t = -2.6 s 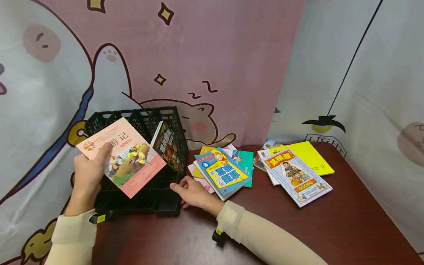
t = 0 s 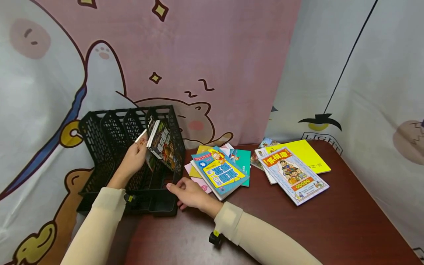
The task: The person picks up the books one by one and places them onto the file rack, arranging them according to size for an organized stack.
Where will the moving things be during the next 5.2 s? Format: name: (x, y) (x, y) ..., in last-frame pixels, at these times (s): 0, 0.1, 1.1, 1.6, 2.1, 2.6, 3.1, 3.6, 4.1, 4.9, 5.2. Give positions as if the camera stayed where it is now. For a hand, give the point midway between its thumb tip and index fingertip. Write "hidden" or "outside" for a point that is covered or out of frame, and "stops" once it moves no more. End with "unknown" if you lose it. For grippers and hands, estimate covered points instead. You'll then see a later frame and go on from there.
blue book with yellow title panel: (219, 173) (219, 173) (219, 173) (219, 173) (219, 173) (219, 173) (221, 173) (223, 170) (227, 163) (228, 157) (228, 155)
left hand: (149, 144) (150, 144) (149, 139) (168, 146) (198, 153) (210, 152) (213, 155) (209, 155) (210, 160) (207, 150) (206, 149)
right hand: (173, 188) (172, 188) (174, 189) (185, 185) (211, 177) (234, 190) (235, 194) (238, 185) (250, 164) (256, 154) (255, 152)

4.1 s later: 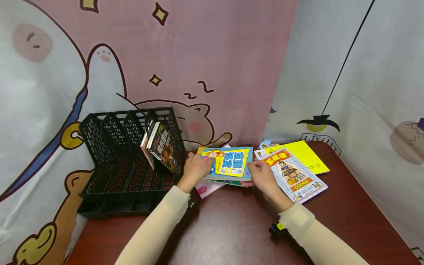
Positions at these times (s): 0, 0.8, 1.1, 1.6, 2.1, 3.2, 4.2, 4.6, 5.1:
blue book with yellow title panel: (227, 163) (227, 158) (228, 156) (230, 166) (229, 167) (224, 152) (218, 165) (214, 165) (186, 161)
left hand: (209, 161) (206, 151) (205, 150) (214, 163) (221, 163) (216, 153) (205, 146) (201, 144) (176, 140)
right hand: (249, 164) (255, 155) (254, 153) (254, 149) (250, 144) (237, 156) (235, 162) (231, 166) (216, 181)

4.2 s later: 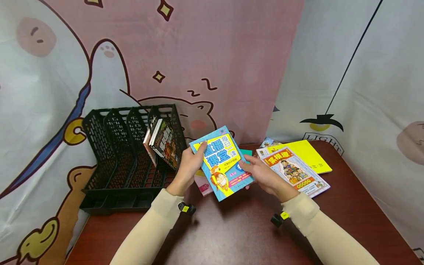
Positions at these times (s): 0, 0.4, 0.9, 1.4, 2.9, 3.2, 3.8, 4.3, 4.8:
blue book with yellow title panel: (221, 163) (216, 163) (190, 159) (155, 160) (120, 148) (125, 143) (143, 142) (148, 144) (149, 143)
left hand: (208, 144) (204, 142) (179, 137) (142, 143) (106, 136) (114, 132) (140, 130) (148, 137) (147, 133)
right hand: (238, 160) (233, 165) (218, 179) (190, 182) (176, 182) stops

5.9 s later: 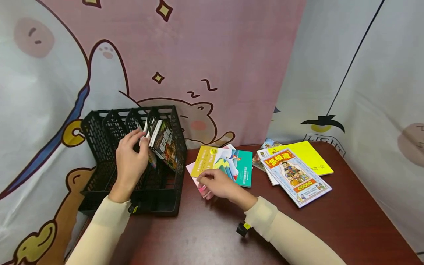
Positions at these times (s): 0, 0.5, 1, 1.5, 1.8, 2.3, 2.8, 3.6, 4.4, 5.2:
blue book with yellow title panel: (147, 142) (138, 146) stops
teal and yellow goose book: (223, 164) (223, 164) (223, 164) (223, 164) (224, 166) (226, 166) (227, 162) (235, 158) (236, 165) (229, 175)
left hand: (147, 135) (189, 149) (205, 151) (208, 158) (207, 160) (206, 158) (205, 157) (207, 152) (205, 152) (217, 166)
right hand: (199, 182) (221, 173) (247, 163) (253, 167) (253, 167) (252, 163) (255, 155) (268, 147) (262, 147) (253, 150)

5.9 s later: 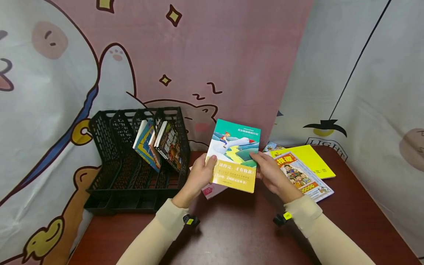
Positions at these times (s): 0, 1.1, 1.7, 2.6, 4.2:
teal and yellow goose book: (234, 155) (230, 159) (223, 168) (190, 162) (102, 161)
left hand: (218, 157) (210, 145) (211, 146) (179, 140) (80, 145)
right hand: (250, 153) (247, 157) (242, 162) (217, 181) (180, 183)

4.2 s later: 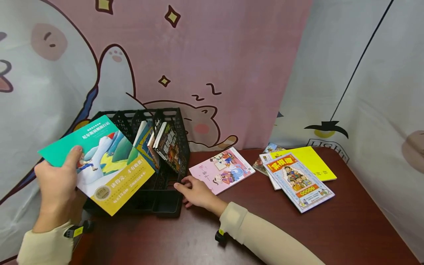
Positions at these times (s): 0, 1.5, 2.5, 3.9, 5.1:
teal and yellow goose book: (101, 162) (123, 142) (126, 149) (122, 146) (122, 146)
left hand: (79, 146) (118, 128) (131, 143) (144, 142) (204, 174)
right hand: (179, 184) (178, 186) (178, 186) (191, 183) (241, 158)

